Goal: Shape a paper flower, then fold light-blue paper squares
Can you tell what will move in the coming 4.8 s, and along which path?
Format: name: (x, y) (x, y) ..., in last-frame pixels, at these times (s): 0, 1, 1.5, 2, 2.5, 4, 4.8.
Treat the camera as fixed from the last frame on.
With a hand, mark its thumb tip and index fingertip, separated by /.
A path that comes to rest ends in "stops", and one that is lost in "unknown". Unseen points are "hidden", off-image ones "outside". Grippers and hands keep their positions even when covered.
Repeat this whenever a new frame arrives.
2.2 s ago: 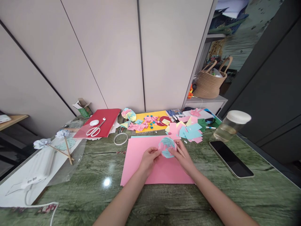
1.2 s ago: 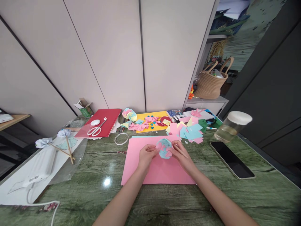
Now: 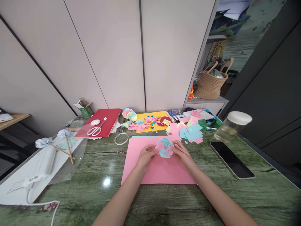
left hand: (159, 149)/(156, 147) (159, 149)/(156, 146) (158, 148)/(155, 146) (159, 149)/(155, 148) (160, 149)/(155, 148) (160, 150)/(155, 146) (164, 152)/(162, 150)

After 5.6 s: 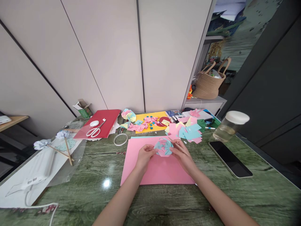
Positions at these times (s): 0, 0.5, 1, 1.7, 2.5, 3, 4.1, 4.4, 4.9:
right hand: (172, 148)/(174, 144) (171, 149)/(173, 144) (170, 150)/(172, 145) (172, 149)/(173, 145) (170, 151)/(171, 146) (168, 153)/(169, 147) (170, 151)/(172, 146) stops

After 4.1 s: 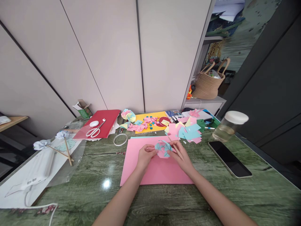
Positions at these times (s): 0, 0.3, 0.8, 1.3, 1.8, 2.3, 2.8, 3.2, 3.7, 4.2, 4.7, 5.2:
pink and light-blue paper flower: (163, 149) (163, 149) (163, 149) (163, 149) (162, 149) (162, 150) (165, 156) (166, 152) (163, 150) stops
thin stick tool: (174, 147) (174, 147) (175, 148) (176, 149) (174, 148) (173, 148) (171, 144) (178, 154) (173, 146) stops

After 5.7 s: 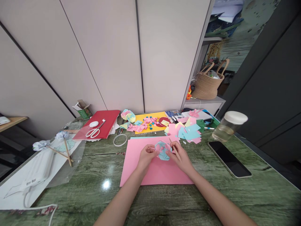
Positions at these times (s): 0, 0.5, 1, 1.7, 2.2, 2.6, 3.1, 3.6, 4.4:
pink and light-blue paper flower: (163, 151) (163, 150) (162, 151) (164, 158) (164, 152) (164, 151) stops

